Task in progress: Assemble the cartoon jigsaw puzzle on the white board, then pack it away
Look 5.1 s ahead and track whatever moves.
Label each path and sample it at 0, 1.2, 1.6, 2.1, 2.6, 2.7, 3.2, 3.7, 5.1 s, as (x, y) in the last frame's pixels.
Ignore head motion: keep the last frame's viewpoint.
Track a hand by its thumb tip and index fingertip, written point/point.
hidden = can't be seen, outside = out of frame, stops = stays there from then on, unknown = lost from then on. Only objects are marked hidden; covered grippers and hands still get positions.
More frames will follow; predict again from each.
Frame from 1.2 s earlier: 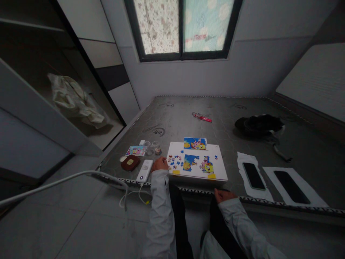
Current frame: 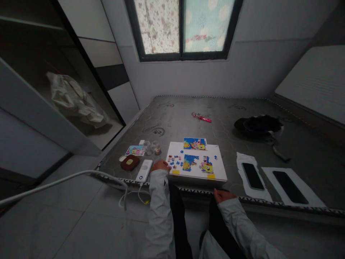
left hand: (170, 169)/(167, 167) (170, 170)/(168, 167) (170, 166)/(168, 166) (165, 161)/(165, 158) stops

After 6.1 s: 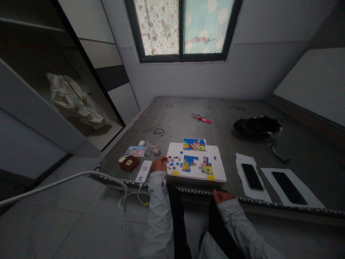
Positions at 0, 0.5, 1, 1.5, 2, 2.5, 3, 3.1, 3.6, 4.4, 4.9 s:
left hand: (163, 165)/(168, 159) (162, 165)/(166, 160) (167, 161)/(165, 159) (166, 162)/(165, 160) (167, 163)/(164, 160) (166, 166)/(166, 163) (172, 167)/(170, 163) (172, 165)/(170, 163) (176, 170)/(174, 167) (176, 168)/(176, 165) (188, 163)/(189, 160)

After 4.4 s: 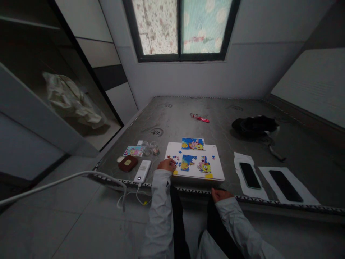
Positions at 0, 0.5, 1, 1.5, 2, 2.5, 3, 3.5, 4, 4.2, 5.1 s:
left hand: (174, 167)/(175, 164) (186, 162)/(188, 159) (191, 164)/(192, 164) (185, 162)/(185, 161) (191, 169)/(189, 165) (182, 160)/(179, 160) (173, 159)/(172, 159) (174, 160)/(173, 159) (173, 159)/(172, 159) (173, 158)/(172, 159) (171, 156)/(169, 155)

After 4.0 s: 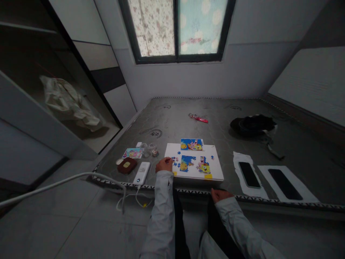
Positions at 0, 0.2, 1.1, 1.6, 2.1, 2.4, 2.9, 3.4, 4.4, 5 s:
multicolored puzzle piece: hidden hidden (166, 158) (166, 157) (166, 157) (166, 158) (166, 158) (166, 157) (189, 162) hidden
left hand: (172, 160)/(171, 160) (172, 159)/(171, 160) (170, 157)/(168, 156) (166, 157)/(166, 154) unknown
right hand: (212, 189)/(213, 198) (212, 189)/(214, 199) (212, 189)/(213, 198) (212, 189)/(214, 198) (212, 189)/(215, 199) (211, 189)/(214, 199) (212, 189)/(214, 199) (212, 188)/(214, 197) (214, 158)/(213, 155) (209, 155)/(210, 152)

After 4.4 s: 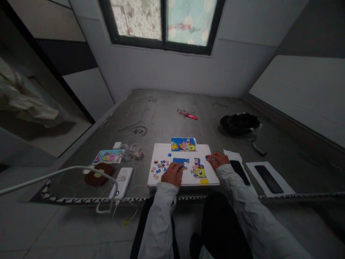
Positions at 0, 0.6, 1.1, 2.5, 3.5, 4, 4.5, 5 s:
small blue puzzle piece: (207, 157) (204, 155) (194, 161) (197, 160) hidden hidden hidden hidden
multicolored puzzle piece: (183, 167) hidden hidden (192, 170) hidden hidden hidden hidden
left hand: (181, 170)/(183, 165) (179, 163)/(182, 160) (187, 165)/(190, 162) (195, 166)/(194, 166) (178, 167)/(177, 163) (180, 167)/(179, 164) stops
right hand: (209, 159)/(207, 156) (205, 156)/(204, 153) (195, 161)/(194, 160) (199, 160)/(199, 158) (197, 167)/(196, 158) stops

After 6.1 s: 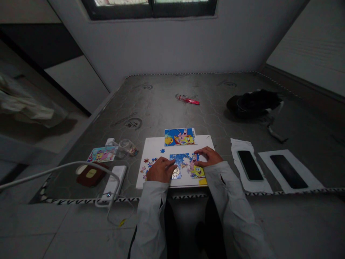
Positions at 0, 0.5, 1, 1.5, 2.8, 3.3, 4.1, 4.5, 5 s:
left hand: (174, 165)/(174, 162) (179, 164)/(180, 156) (180, 165)/(183, 158) (182, 166)/(183, 159) (180, 162)/(182, 156) (170, 158)/(173, 154) (141, 166)/(141, 160) (140, 170)/(141, 165) (143, 173)/(145, 167)
right hand: (195, 164)/(194, 153) (195, 164)/(195, 153) (195, 164)/(195, 153) (195, 164)/(195, 153) (195, 164)/(195, 153) (195, 163)/(195, 152) (196, 159)/(196, 152) (197, 156)/(196, 152) (201, 153)/(197, 151)

